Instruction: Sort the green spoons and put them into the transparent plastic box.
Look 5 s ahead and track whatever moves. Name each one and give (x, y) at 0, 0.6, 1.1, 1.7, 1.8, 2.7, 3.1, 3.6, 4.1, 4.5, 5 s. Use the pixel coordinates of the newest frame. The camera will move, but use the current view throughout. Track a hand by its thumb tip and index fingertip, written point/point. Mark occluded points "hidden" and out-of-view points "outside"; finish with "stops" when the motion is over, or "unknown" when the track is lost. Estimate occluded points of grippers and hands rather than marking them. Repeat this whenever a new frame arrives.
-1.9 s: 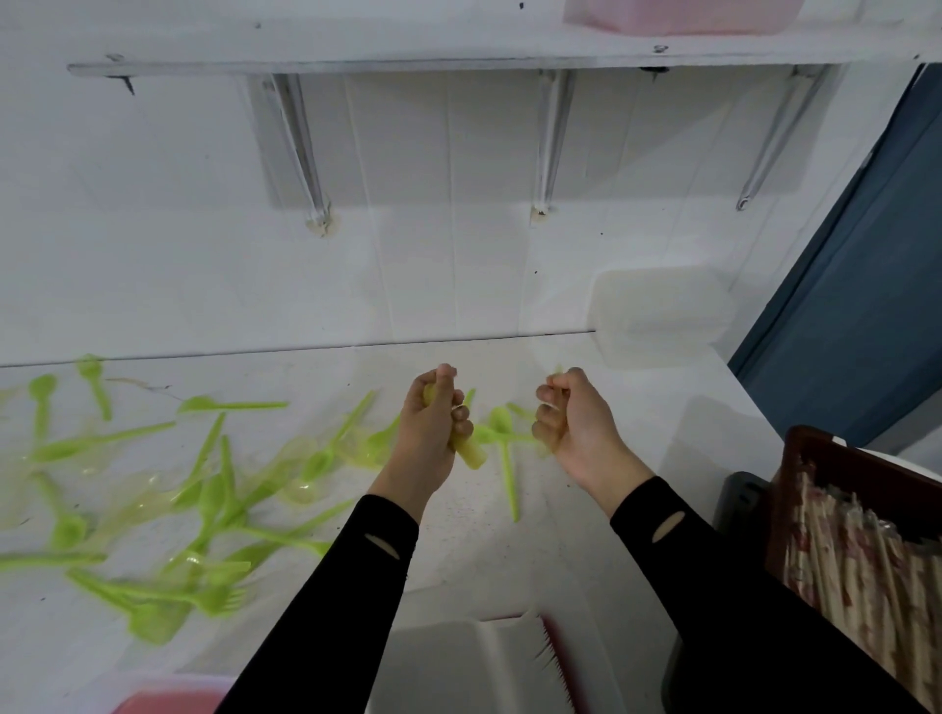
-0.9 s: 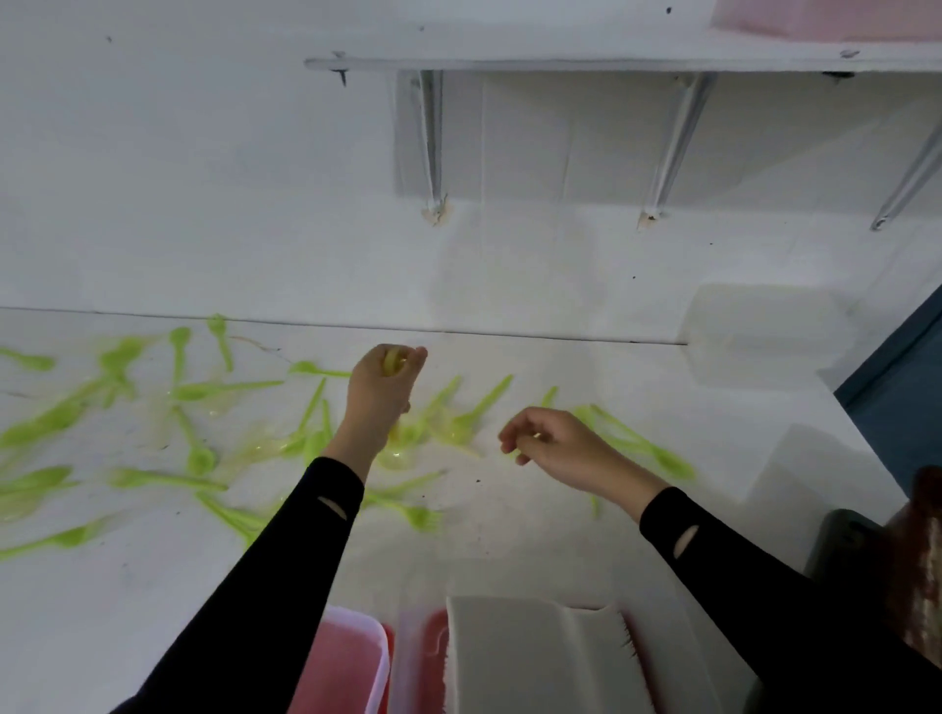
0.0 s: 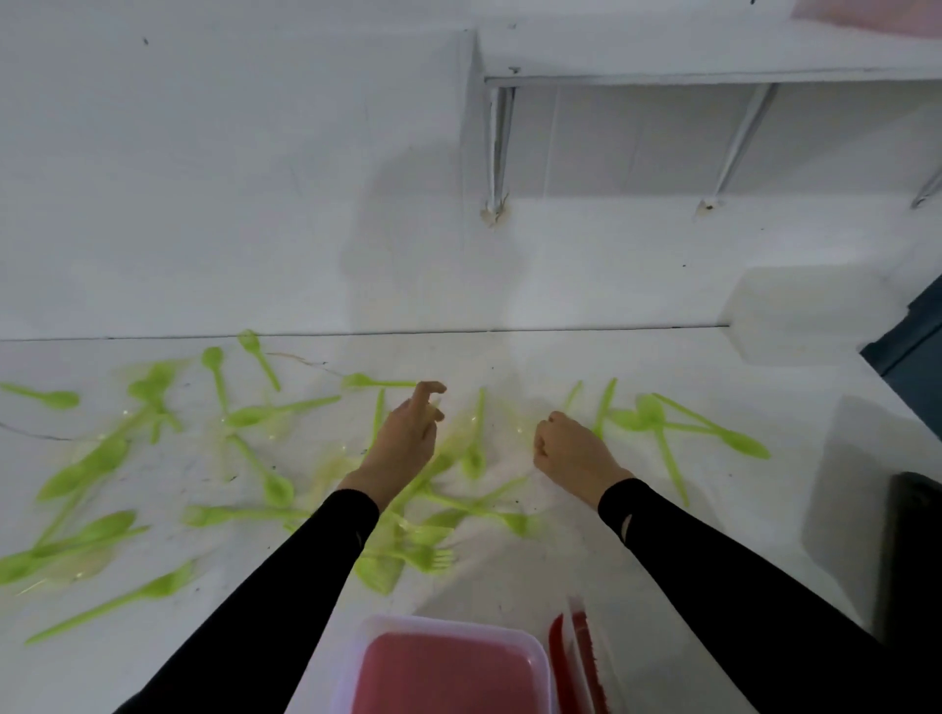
bunch of translucent yellow cutlery: hidden hidden (415, 464) (314, 507) (317, 525) (269, 517) (241, 492) (172, 521) (257, 510) (290, 499) (268, 526)
left hand: (420, 423)/(438, 403) (455, 405)/(456, 396) (422, 407)/(428, 412) (352, 452)/(347, 455) (368, 487)/(354, 485) (293, 458)/(298, 448) (259, 435)/(260, 415) (206, 474)/(200, 469) (286, 449)/(287, 446) (280, 436)/(281, 415) (274, 448)/(285, 456)
right hand: (543, 444)/(544, 444) (551, 439)/(559, 450) (487, 442)/(496, 448) (545, 448)/(529, 428) (550, 444)/(534, 430) (305, 465)/(302, 465) (296, 402)/(291, 413) (342, 452)/(332, 454) (289, 449)/(278, 435) (280, 447)/(291, 452) (275, 536)/(279, 519)

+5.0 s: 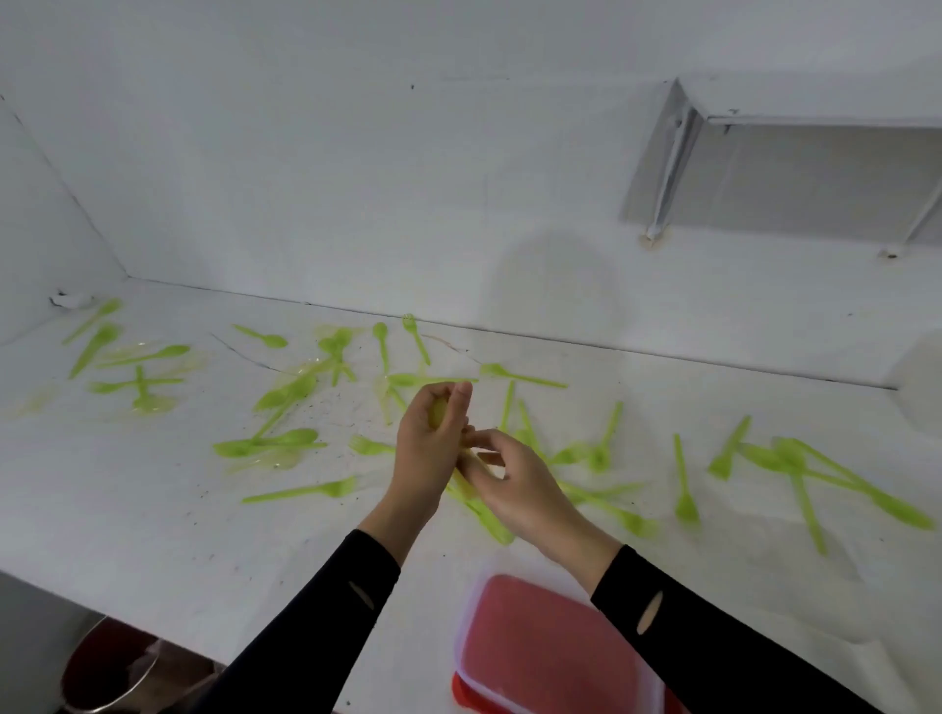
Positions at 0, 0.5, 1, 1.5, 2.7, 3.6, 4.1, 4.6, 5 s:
bunch of translucent yellow cutlery: (447, 442) (521, 603) (493, 627) (498, 635) hidden hidden hidden hidden hidden
bunch of translucent yellow cutlery: hidden hidden hidden hidden hidden hidden hidden (283, 458) (239, 432)
left hand: (466, 382)/(469, 393) (493, 505)/(503, 502) (476, 575)/(489, 557) (439, 522)/(451, 520) (357, 365)/(366, 361) (284, 379)/(285, 376) (278, 442)/(282, 434) (277, 462)/(283, 444) (244, 491)/(261, 465)
right hand: (453, 450)/(453, 441) (504, 577)/(525, 590) (466, 600)/(498, 629) (447, 485)/(469, 497) (399, 368)/(389, 355) (306, 355)/(309, 356) (325, 367)/(320, 368) (350, 386)/(348, 389) (321, 377)/(321, 383)

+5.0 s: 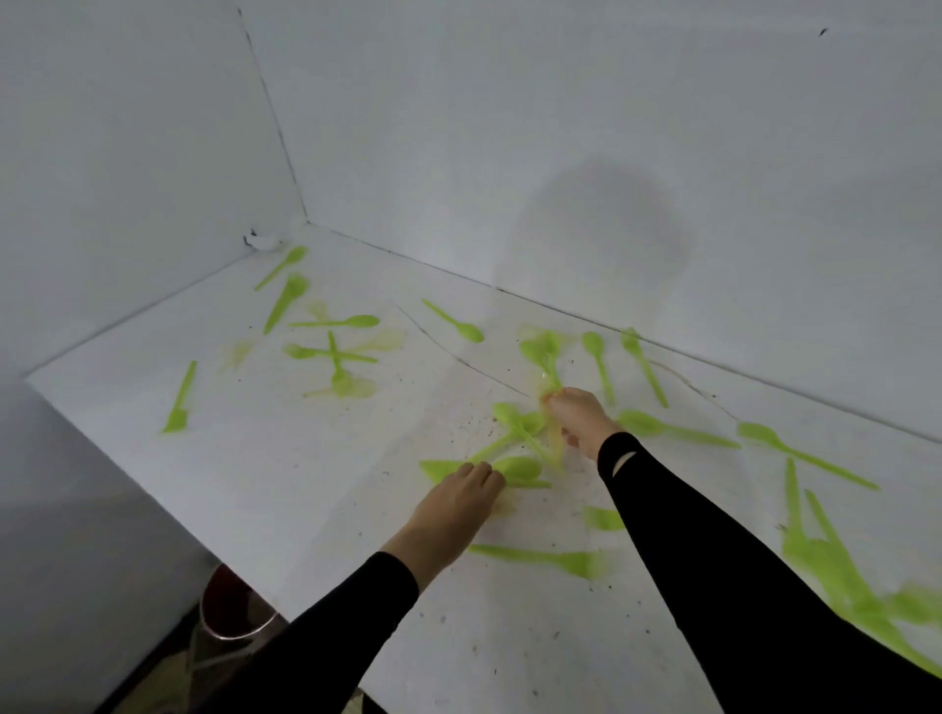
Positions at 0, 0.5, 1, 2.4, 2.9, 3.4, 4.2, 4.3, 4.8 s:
bunch of translucent yellow cutlery: (463, 456) (409, 403) (376, 347) (331, 319) (247, 341) (232, 351) (306, 304) (310, 308) (333, 304)
left hand: (460, 529)/(485, 504) (414, 391)/(429, 375) (387, 322)/(392, 335) (338, 285)/(360, 299) (261, 319)/(268, 318) (246, 348)/(233, 339) (314, 304)/(302, 296) (316, 309)/(304, 300) (344, 289)/(347, 271)
right hand: (549, 402)/(547, 408) (531, 385)/(531, 384) (392, 344)/(390, 360) (349, 308)/(348, 296) (291, 309)/(308, 307) (337, 409)/(356, 388) (396, 332)/(394, 324) (393, 336)/(393, 335) (361, 304)/(357, 300)

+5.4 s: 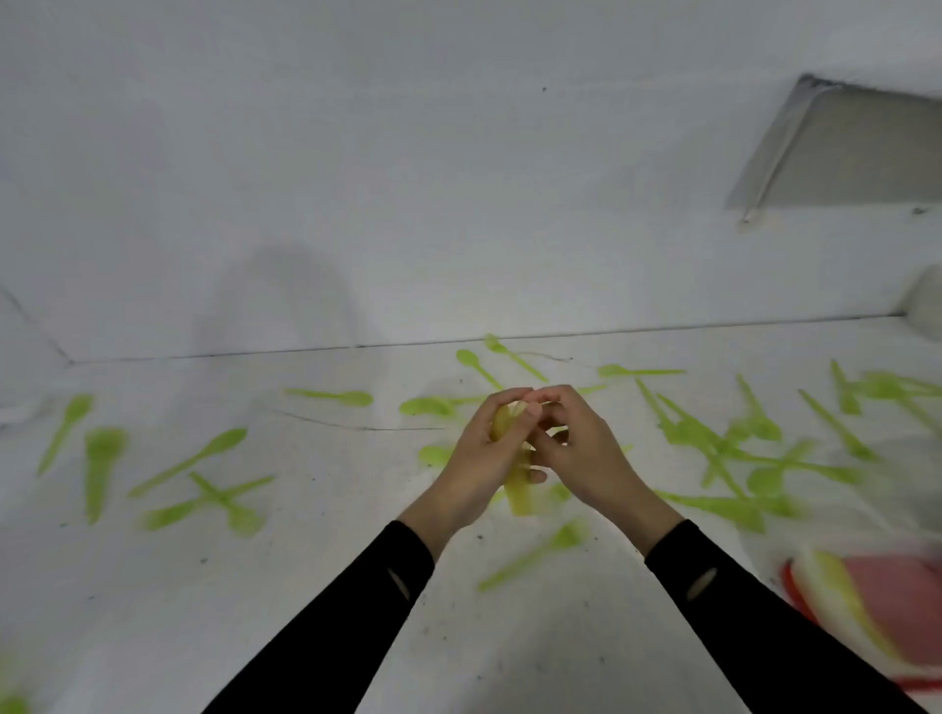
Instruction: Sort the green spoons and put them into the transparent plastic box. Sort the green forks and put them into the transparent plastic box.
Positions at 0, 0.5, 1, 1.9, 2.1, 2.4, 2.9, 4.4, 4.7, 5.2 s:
bunch of translucent yellow cutlery: (515, 459) (827, 521) (909, 605) hidden hidden hidden hidden (868, 621) stops
small transparent plastic box with label: hidden outside outside outside outside outside outside (699, 594) (707, 587) (752, 610)
red plastic lid: hidden hidden hidden outside outside outside outside (589, 627) (580, 614) (573, 653)
left hand: (541, 405)/(541, 396) (822, 464)/(815, 451) (835, 573)/(800, 543) outside outside outside outside (621, 600)/(661, 604) (653, 568)/(662, 584) (669, 567)/(652, 569)
right hand: (523, 421)/(524, 407) (824, 526)/(810, 501) (916, 613)/outside outside outside outside outside (823, 671)/(777, 571) (823, 651)/(748, 560) (891, 683)/(752, 565)

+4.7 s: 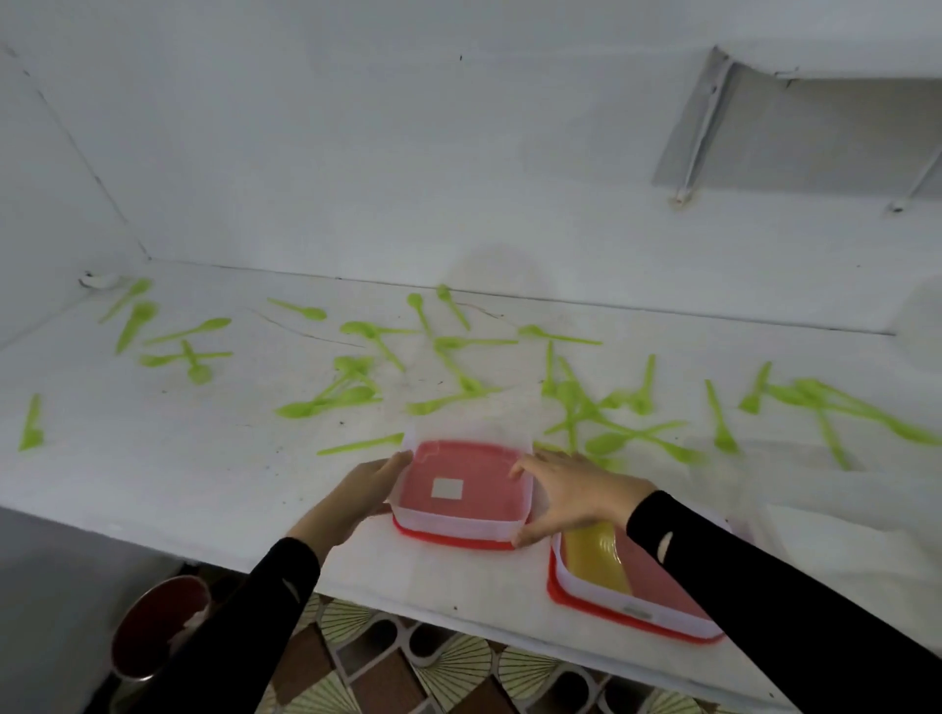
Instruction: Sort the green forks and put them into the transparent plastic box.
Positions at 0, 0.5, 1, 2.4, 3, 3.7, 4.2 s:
red plastic lid: (456, 536) (454, 566) (488, 558) stops
bunch of green plastic spoons: hidden hidden hidden (776, 371) (812, 378) (560, 418) (575, 384)
green plastic spoon: (883, 417) (883, 417) (883, 417) outside (849, 375) hidden hidden
left hand: (411, 452)/(424, 472) (421, 453)/(425, 460) (688, 389)/(700, 395) (811, 362)/(776, 363) (827, 315)/(824, 337) (572, 436)/(565, 431) (587, 395)/(563, 381)
right hand: (512, 545)/(512, 478) (511, 556)/(489, 470) (725, 429)/(710, 425) (941, 342)/(938, 338) (822, 340)/(829, 347) (665, 391)/(641, 387) (620, 448)/(596, 423)

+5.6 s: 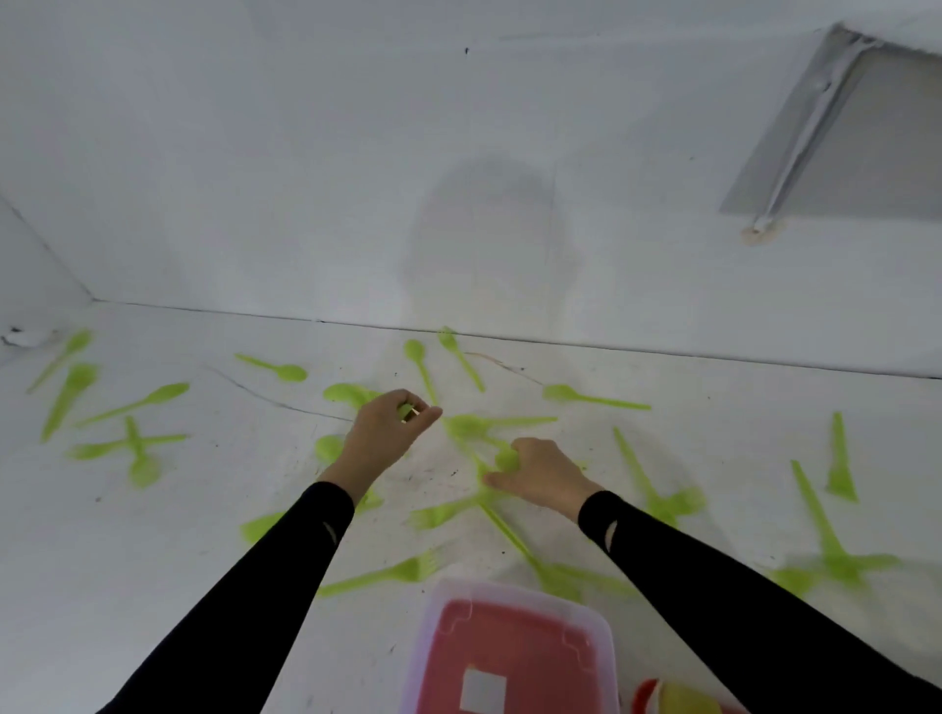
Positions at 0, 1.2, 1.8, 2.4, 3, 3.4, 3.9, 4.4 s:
bunch of green plastic spoons: (405, 414) (448, 479) (250, 547) (237, 520) (207, 470) (312, 431) (287, 464) (313, 409)
left hand: (438, 408)/(422, 418) (439, 396)/(459, 401) (302, 454)/(284, 476) (255, 552)/(244, 529) (215, 412)/(226, 404) (340, 439)/(315, 434) (319, 413)/(325, 412) (336, 396)/(337, 378)
right hand: (484, 476)/(512, 462) (461, 416)/(472, 401) (399, 439)/(394, 447) (328, 449)/(347, 430) (348, 469)/(359, 463) (321, 482)/(374, 469) (332, 472)/(349, 456) (370, 388)/(381, 386)

